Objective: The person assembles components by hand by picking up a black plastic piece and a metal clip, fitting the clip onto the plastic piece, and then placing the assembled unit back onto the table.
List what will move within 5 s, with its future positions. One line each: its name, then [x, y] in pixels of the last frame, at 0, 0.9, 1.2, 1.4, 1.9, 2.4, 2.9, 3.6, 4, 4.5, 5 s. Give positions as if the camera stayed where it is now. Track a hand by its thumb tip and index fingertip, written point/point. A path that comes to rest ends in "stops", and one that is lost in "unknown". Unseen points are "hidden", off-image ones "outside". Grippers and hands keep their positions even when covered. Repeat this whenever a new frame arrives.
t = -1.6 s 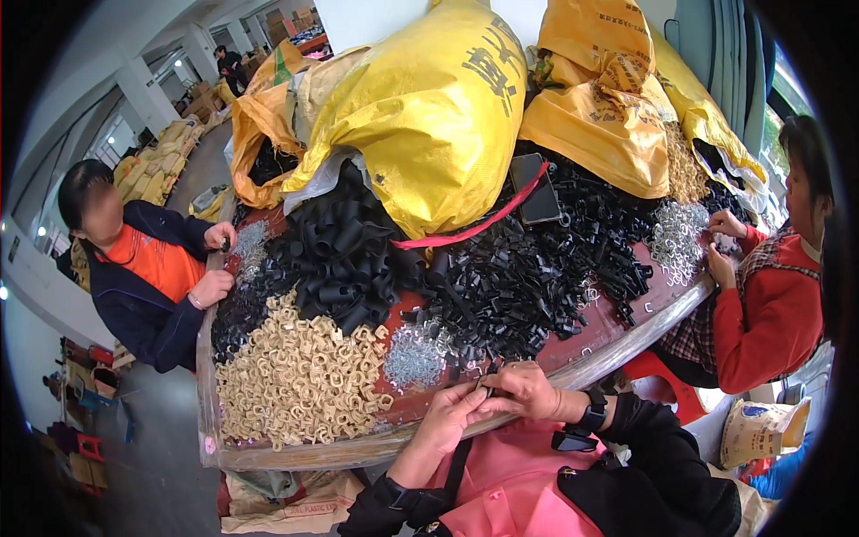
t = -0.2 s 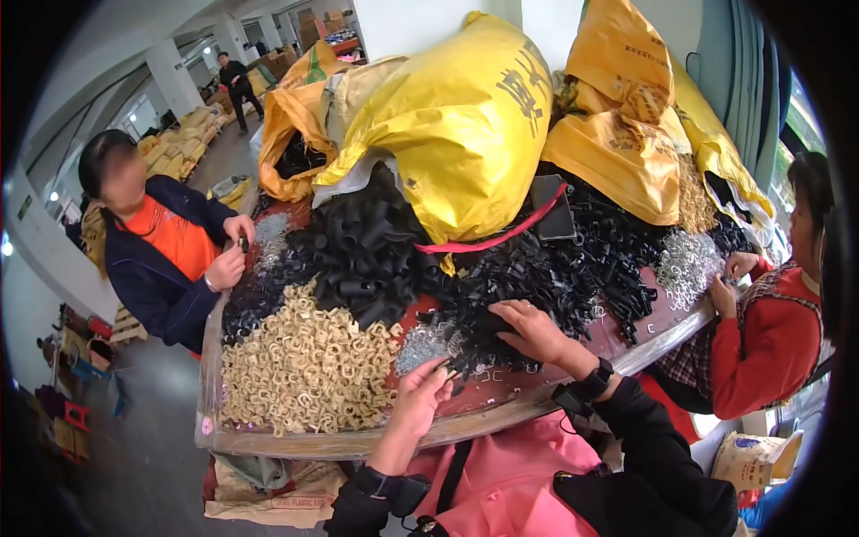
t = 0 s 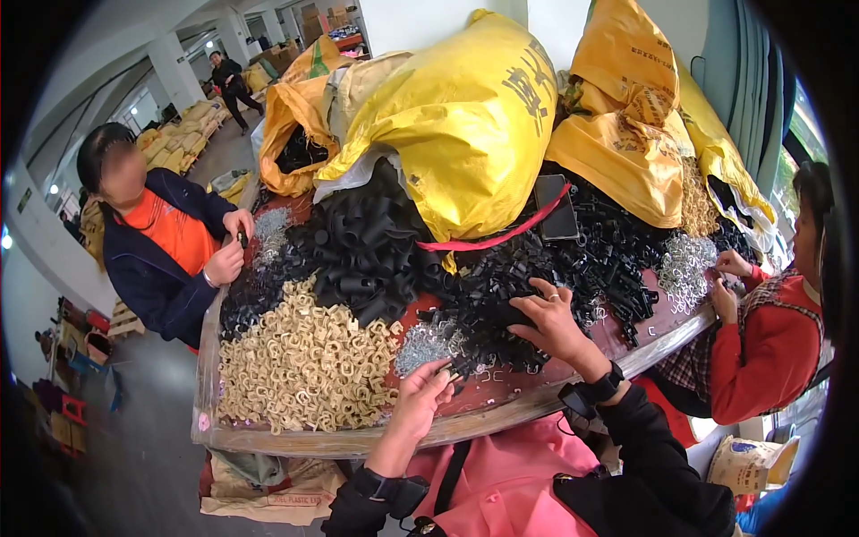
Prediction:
black plastic inner assembly: [454, 369] [466, 398] hidden hidden hidden hidden hidden hidden hidden hidden hidden
black plastic tube sleeve: [518, 317] [494, 398] [514, 404] [524, 407] [555, 408] [557, 402] [531, 398] [504, 400] [501, 400] [508, 391] [521, 402]
left hand: [444, 374]/[450, 362] [468, 399]/[466, 377] [492, 397]/[480, 363] [508, 410]/[494, 366] [539, 415]/[522, 368] [543, 410]/[534, 368] [526, 411]/[522, 403] [502, 412]/[489, 408] [499, 410]/[486, 403] [502, 404]/[497, 390] [510, 407]/[495, 365]
right hand: [518, 329]/[517, 300] [501, 414]/[492, 380] [516, 438]/[484, 383] [529, 440]/[495, 387] [557, 440]/[538, 393] [553, 425]/[555, 372] [540, 409]/[527, 380] [511, 406]/[504, 400] [507, 404]/[497, 402] [514, 403]/[507, 375] [519, 429]/[508, 374]

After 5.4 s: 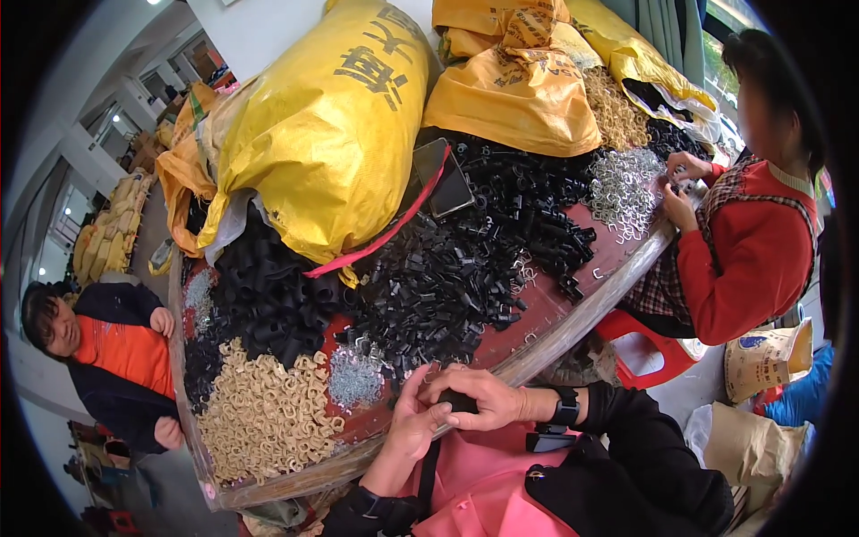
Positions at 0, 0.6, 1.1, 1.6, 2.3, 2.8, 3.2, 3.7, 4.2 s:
black plastic tube sleeve: [458, 401] [568, 387] hidden hidden hidden hidden hidden hidden hidden
black plastic half shell: hidden hidden hidden hidden hidden hidden [435, 351] [474, 313] [435, 330]
left hand: [448, 408]/[429, 367] [453, 401]/[443, 365] [380, 397]/[369, 379] [328, 377]/[324, 366] [369, 330]/[364, 314] [396, 326]/[391, 311] [434, 358]/[431, 344] [483, 314]/[482, 301] [449, 331]/[445, 320]
right hand: [450, 429]/[432, 395] [561, 399]/[552, 392] [497, 380]/[486, 366] [439, 367]/[436, 357] [449, 363]/[442, 349] [504, 273]/[505, 253] [514, 278]/[517, 254] [491, 324]/[485, 319] [527, 300]/[527, 284]

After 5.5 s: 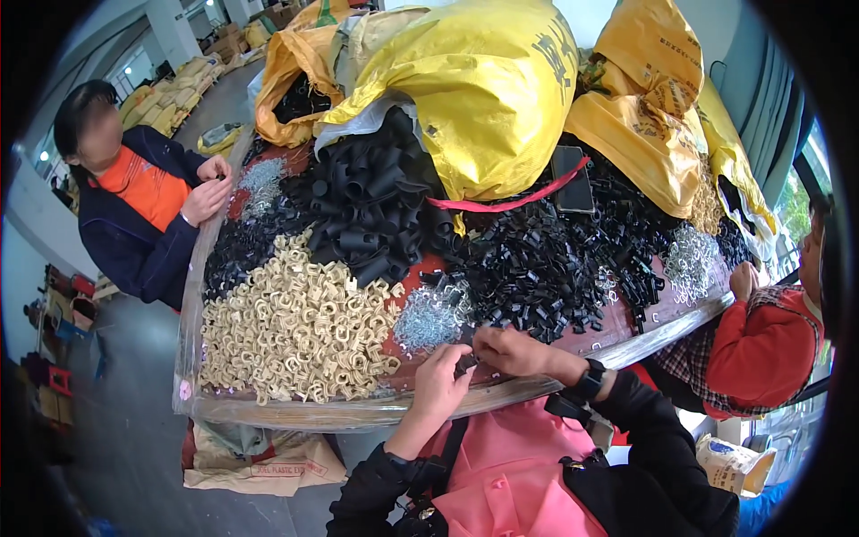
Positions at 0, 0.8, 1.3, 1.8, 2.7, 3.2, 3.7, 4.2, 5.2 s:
black plastic half shell: [464, 364] [471, 369] [468, 362] [475, 366] [496, 374] [457, 369] [435, 367] [459, 359] [466, 343]
left hand: [471, 365]/[468, 353] [491, 369]/[489, 363] [489, 362]/[487, 362] [492, 368]/[493, 362] [490, 376]/[501, 364] [446, 382]/[458, 372] [421, 376]/[431, 367] [446, 367]/[454, 362] [456, 356]/[469, 344]
right hand: [479, 357]/[477, 351] [500, 362]/[488, 353] [500, 363]/[500, 359] [507, 375]/[509, 370] [507, 389]/[510, 381] [467, 387]/[465, 378] [518, 307]/[516, 297] [500, 300]/[501, 294] [491, 350]/[490, 358]

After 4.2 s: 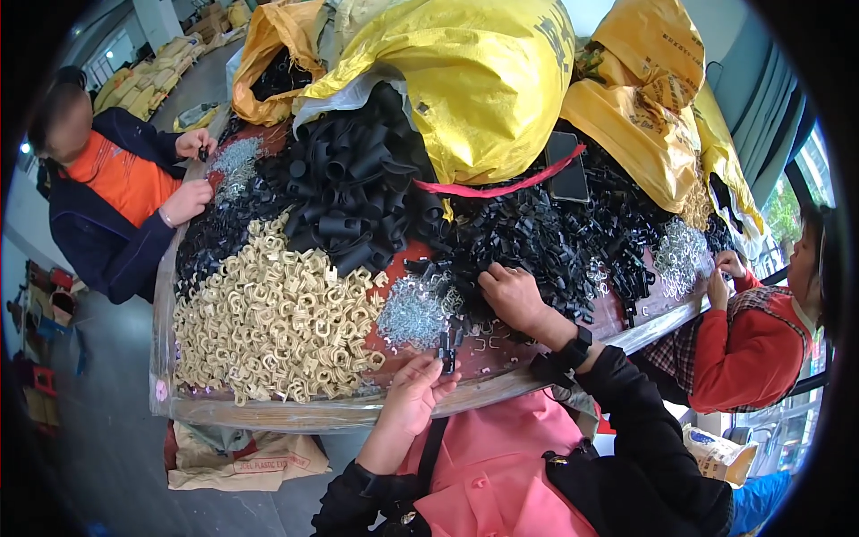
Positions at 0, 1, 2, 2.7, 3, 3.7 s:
black plastic half shell: [447, 353] [455, 338] [464, 336] [462, 346] [467, 350] [479, 359]
left hand: [434, 362]/[441, 356] [446, 352]/[459, 338] [460, 350]/[467, 336] [454, 361]/[462, 346] [456, 364]/[468, 351] [469, 365]/[478, 353]
right hand: [488, 291]/[489, 284] [482, 345]/[480, 353] [487, 334]/[484, 340] [481, 351]/[486, 351] [487, 355]/[490, 351] [493, 365]/[496, 358]

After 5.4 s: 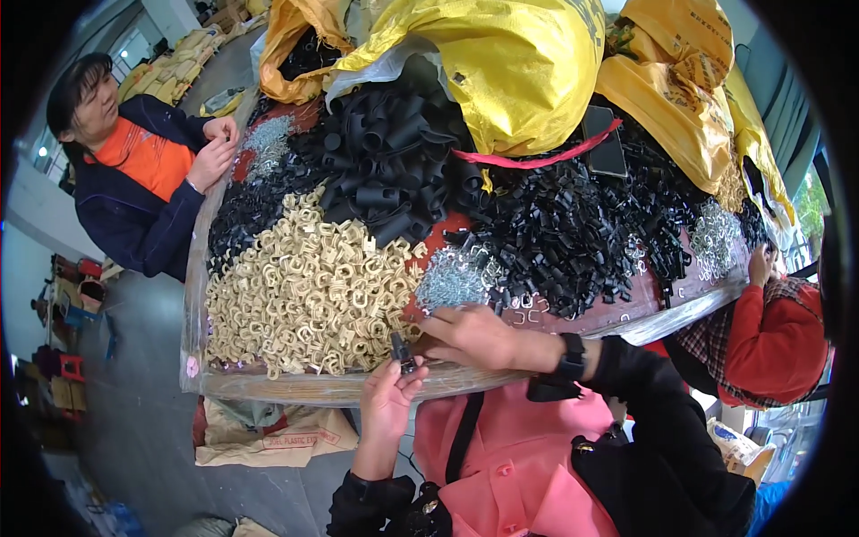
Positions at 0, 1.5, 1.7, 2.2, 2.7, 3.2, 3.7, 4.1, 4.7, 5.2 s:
black plastic half shell: [403, 354] [505, 341] [508, 343] [518, 346] [525, 341] [524, 345] [524, 340] [528, 341] [530, 343] [517, 326]
left hand: [399, 367]/[410, 354] [492, 337]/[505, 340] [496, 338]/[509, 342] [504, 339]/[517, 344] [509, 338]/[521, 342] [510, 339]/[522, 342] [511, 340]/[520, 338] [515, 346]/[526, 337] [518, 351]/[528, 343] [506, 332]/[515, 326]
right hand: [440, 349]/[436, 333] [544, 310]/[537, 316] [534, 313]/[530, 321] [534, 316]/[532, 324] [555, 326]/[549, 324] [541, 348]/[538, 340] [544, 327]/[544, 328] [549, 345]/[548, 339] [546, 358]/[545, 347] [531, 320]/[527, 310]

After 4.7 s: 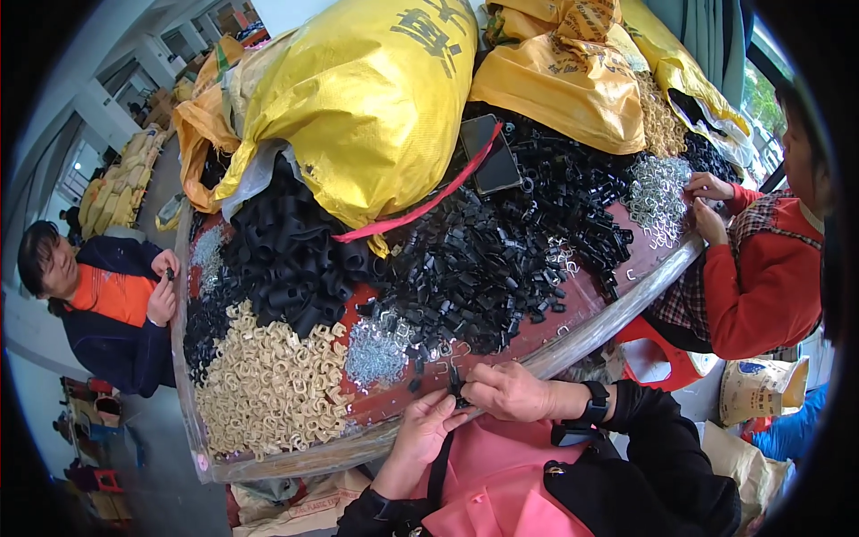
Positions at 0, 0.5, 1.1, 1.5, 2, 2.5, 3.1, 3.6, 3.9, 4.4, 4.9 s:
black plastic half shell: [458, 389] [445, 375] [437, 378] [454, 390] [434, 390] [409, 375] [433, 379] [453, 403] [433, 397] [387, 392] [361, 395]
beige plastic ring piece: hidden hidden hidden [460, 398] [436, 396] [413, 384] [437, 389] [436, 396] [435, 401] hidden hidden
black plastic half shell: hidden hidden hidden hidden hidden hidden [443, 376] [455, 400] [436, 394] [388, 389] [363, 391]
left hand: [448, 399]/[460, 388] [434, 384]/[444, 374] [423, 382]/[438, 373] [446, 400]/[456, 385] [433, 403]/[438, 391] [413, 391]/[408, 374] [436, 399]/[437, 379] [444, 404]/[457, 393] [431, 402]/[442, 386] [392, 398]/[387, 380] [358, 404]/[358, 386]
right hand: [476, 400]/[471, 390] [461, 363]/[454, 356] [466, 384]/[462, 379] [460, 395]/[462, 393] [456, 378]/[457, 368] [441, 340]/[439, 331] [450, 393]/[446, 388] [456, 416]/[447, 395] [447, 418]/[433, 389] [387, 337]/[379, 326] [360, 293]/[351, 283]

